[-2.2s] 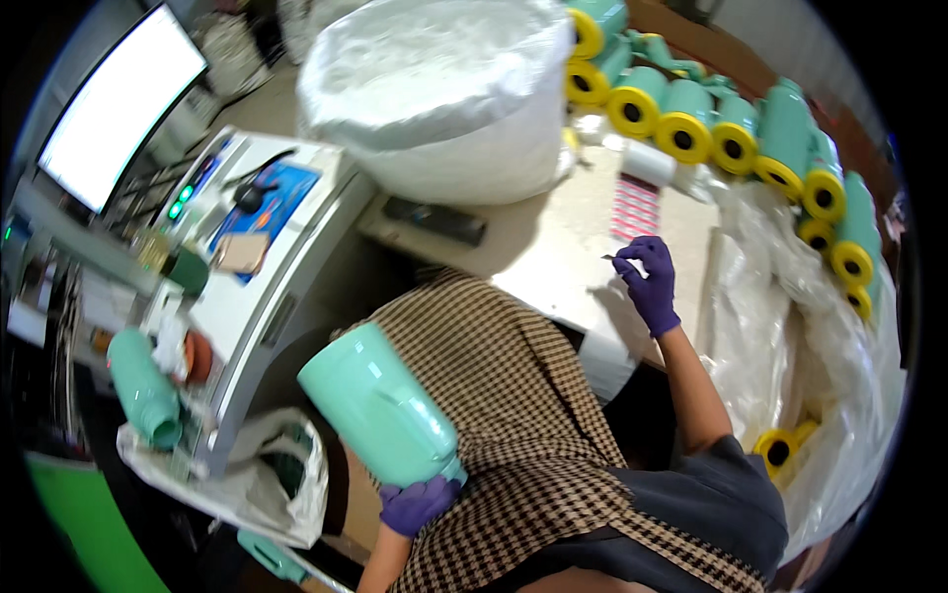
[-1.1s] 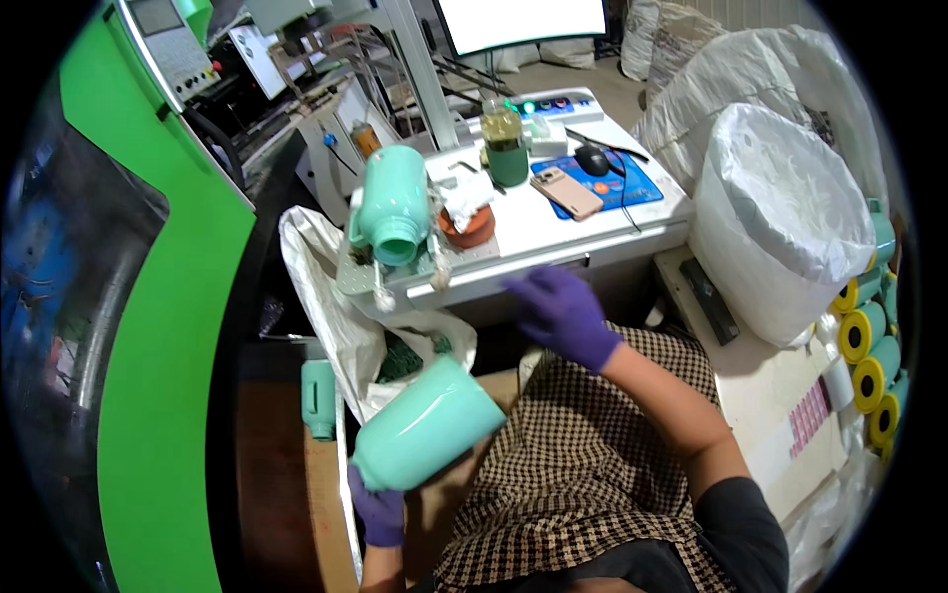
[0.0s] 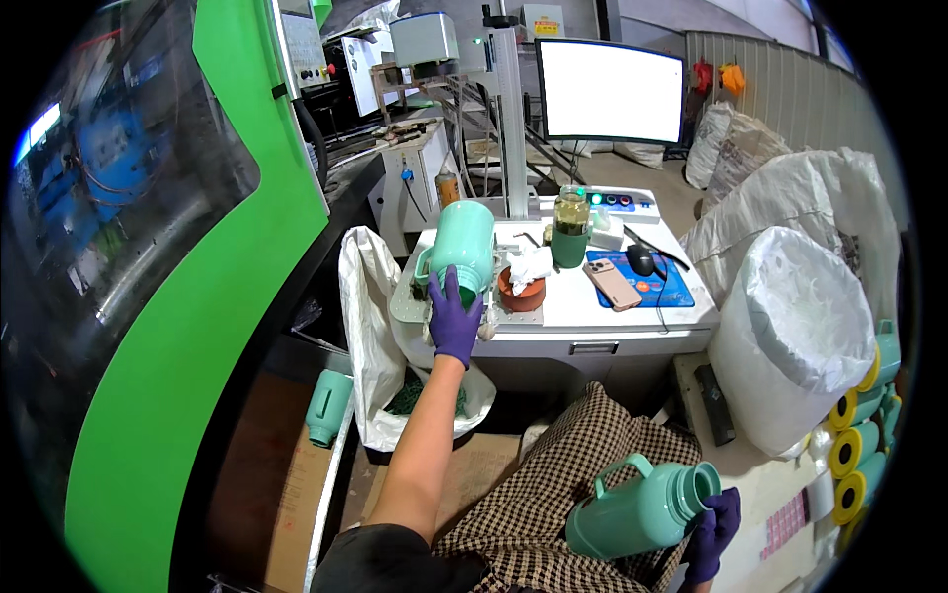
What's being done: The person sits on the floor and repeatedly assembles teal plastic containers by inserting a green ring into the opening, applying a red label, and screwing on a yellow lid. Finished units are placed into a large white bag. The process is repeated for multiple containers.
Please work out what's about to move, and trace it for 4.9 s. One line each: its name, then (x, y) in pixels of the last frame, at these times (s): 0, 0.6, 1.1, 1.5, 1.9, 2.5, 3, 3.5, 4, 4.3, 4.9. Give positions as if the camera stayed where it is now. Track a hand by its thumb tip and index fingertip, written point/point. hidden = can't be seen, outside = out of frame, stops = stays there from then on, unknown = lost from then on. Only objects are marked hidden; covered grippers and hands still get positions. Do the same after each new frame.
teal plastic jug with handle: (640, 511) (616, 500) (597, 484) (590, 483) (581, 456) (590, 480) (603, 462) (632, 440) (600, 492) (632, 480) hidden
yellow screw lid with black centre: hidden hidden hidden hidden hidden (777, 558) (741, 449) (758, 507) (668, 552) (732, 508) hidden
left hand: (480, 298)/(450, 265) (548, 395)/(546, 337) (589, 455)/(619, 422) (585, 430)/(591, 408) (523, 419)/(530, 408) (519, 428)/(540, 425) (525, 414)/(544, 415) (620, 440)/(630, 429) (577, 426)/(590, 422) (579, 451)/(583, 422) (603, 476)/(609, 481)
right hand: (703, 511)/(704, 507) (611, 531)/(629, 504) outside unknown

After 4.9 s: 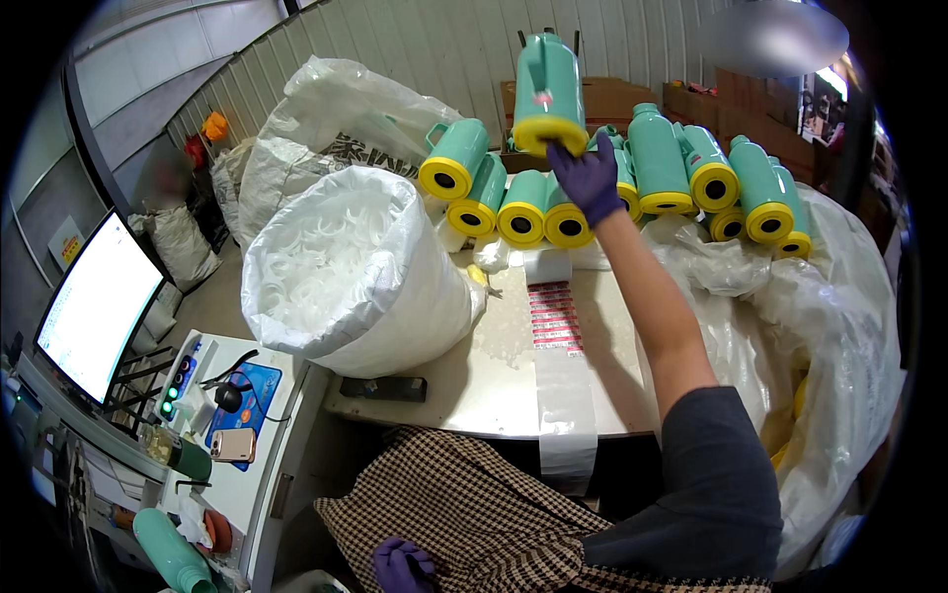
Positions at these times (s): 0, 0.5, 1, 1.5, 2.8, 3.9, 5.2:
teal plastic jug with handle: (548, 86) (520, 146) stops
yellow screw lid with black centre: (550, 136) (484, 138) stops
teal plastic ring piece: hidden hidden hidden hidden outside (388, 587) (373, 587)
left hand: (394, 550)/(404, 542) outside outside outside outside (406, 590)/(369, 569) outside
right hand: (597, 139)/(565, 134) (390, 508)/(369, 501) (403, 504)/(395, 510) (414, 510)/(407, 512) (408, 525)/(402, 527) outside (368, 563)/(350, 542)

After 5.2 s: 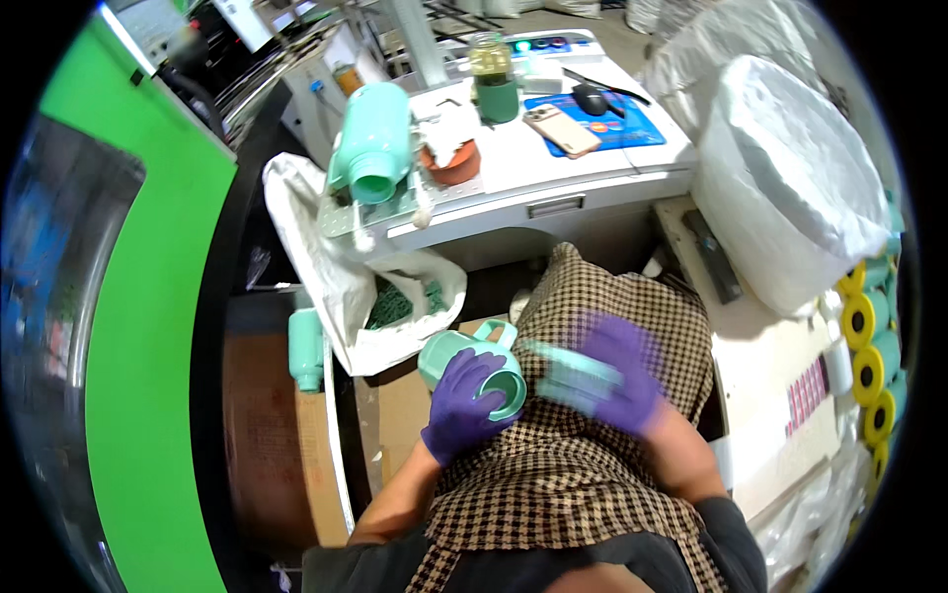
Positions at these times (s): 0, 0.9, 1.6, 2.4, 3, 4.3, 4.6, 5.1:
teal plastic jug with handle: (468, 371) (661, 366) (622, 357) (539, 295) (524, 343) (507, 327) (511, 329) (365, 342)
small red label: hidden (786, 425) (676, 333) (536, 221) hidden hidden hidden hidden
left hand: (512, 406)/(502, 387) (575, 450)/(588, 446) (543, 430)/(568, 434) (481, 379)/(468, 363) (525, 387)/(499, 346) (553, 366)/(531, 320) (546, 377)/(548, 325) (341, 408)/(294, 383)
right hand: (606, 360)/(623, 328) (783, 431)/(791, 428) (689, 333)/(679, 335) (776, 267)/(794, 250) (804, 142)/(802, 137) (537, 376)/(532, 365) (553, 392)/(537, 375) (478, 351)/(442, 333)

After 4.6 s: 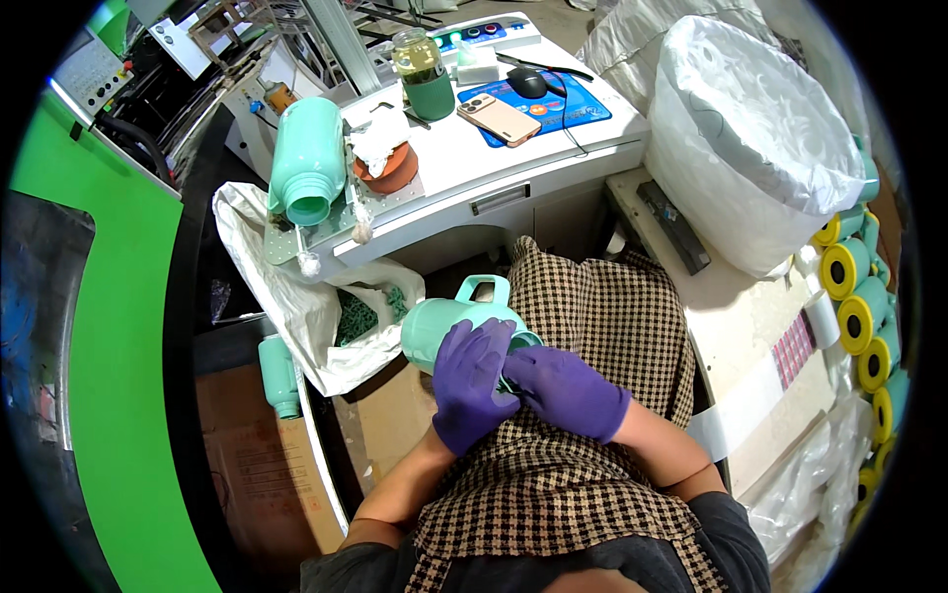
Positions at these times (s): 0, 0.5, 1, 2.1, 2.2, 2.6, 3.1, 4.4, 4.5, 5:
teal plastic jug with handle: (307, 159) (307, 159) (320, 177) (630, 422) (622, 420) (599, 410) (601, 413) (588, 385) (574, 374) (552, 369)
teal plastic jug with handle: (462, 338) (322, 365) (240, 337) (300, 155) (294, 158) (284, 156) (297, 153) hidden hidden (319, 152)
left hand: (514, 376)/(507, 324) (313, 431)/(264, 412) (266, 411)/(256, 392) (345, 215)/(302, 206) (403, 251)/(364, 221) (350, 187)/(338, 140) (333, 194)/(340, 164) (551, 370)/(561, 302) (531, 346)/(533, 281) (499, 321)/(490, 287)
right hand: (523, 391)/(503, 376) (434, 363)/(389, 353) (387, 236)/(368, 229) (694, 433)/(700, 408) (685, 431)/(692, 407) (657, 421)/(664, 391) (664, 419)/(670, 389) (669, 401)/(683, 363) (748, 410)/(756, 404) outside

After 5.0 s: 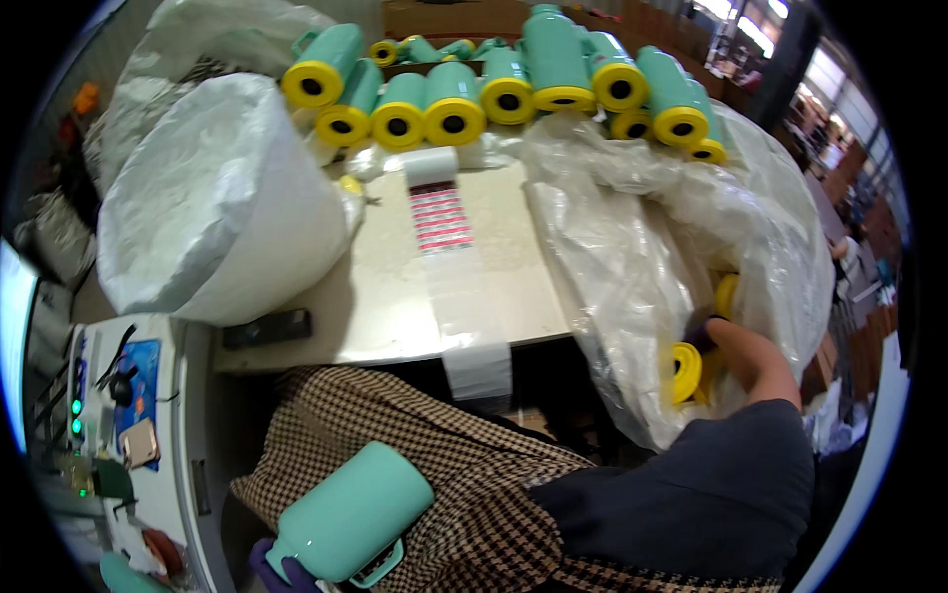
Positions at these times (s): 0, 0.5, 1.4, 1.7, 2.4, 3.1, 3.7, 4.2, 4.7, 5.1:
teal plastic jug with handle: (353, 514) (357, 517) (333, 484) (305, 521) (357, 522) (420, 44) hidden hidden hidden hidden
yellow screw lid with black centre: hidden hidden (418, 246) (284, 450) (344, 426) (414, 126) hidden hidden hidden hidden
left hand: (288, 556)/(265, 541) (307, 570)/(285, 557) (304, 571)/(307, 550) (312, 583)/(306, 572) outside (344, 526)/(337, 511) (359, 556)/(356, 547) outside outside outside
right hand: (698, 310)/(707, 301) (715, 283)/(723, 272) (423, 249)/(421, 214) (326, 470)/(275, 420) (352, 423)/(352, 434) (480, 108)/(433, 102) (305, 481)/(279, 484) (319, 449)/(308, 459) (325, 457)/(320, 465) (329, 460)/(322, 469)

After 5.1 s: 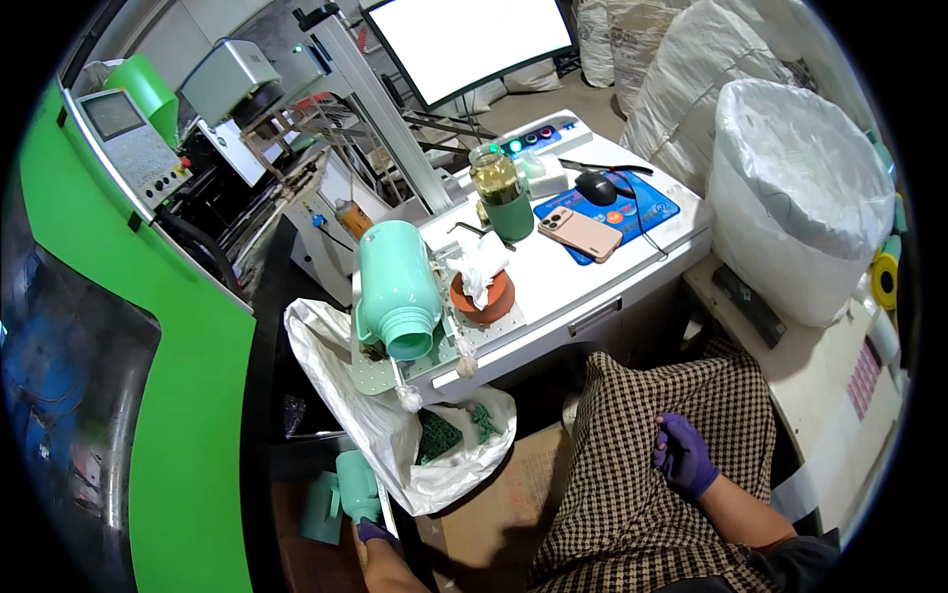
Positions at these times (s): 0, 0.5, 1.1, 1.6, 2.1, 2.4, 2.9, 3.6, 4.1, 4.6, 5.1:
teal plastic jug with handle: (358, 486) (354, 494) (610, 518) hidden hidden hidden hidden hidden hidden (743, 464) (592, 520)
teal plastic ring piece: hidden (341, 478) (596, 506) (590, 459) hidden hidden hidden hidden hidden hidden (777, 479)
left hand: (351, 510)/(364, 513) (347, 503)/(345, 500) (577, 485)/(585, 470) (602, 487)/(568, 447) (690, 490)/(696, 443) (702, 487)/(711, 444) (705, 482)/(715, 444) (709, 478)/(718, 449) (706, 476)/(719, 443) (704, 490)/(707, 454) (607, 542)/(585, 541)
right hand: (673, 423)/(659, 421) (665, 425)/(656, 420) (605, 490)/(588, 463) (609, 484)/(598, 440) (586, 487)/(587, 457) (580, 475)/(585, 456) (690, 488)/(683, 460) (693, 494)/(686, 483) (659, 485)/(666, 452) (684, 470)/(685, 443) (763, 495)/(770, 444)

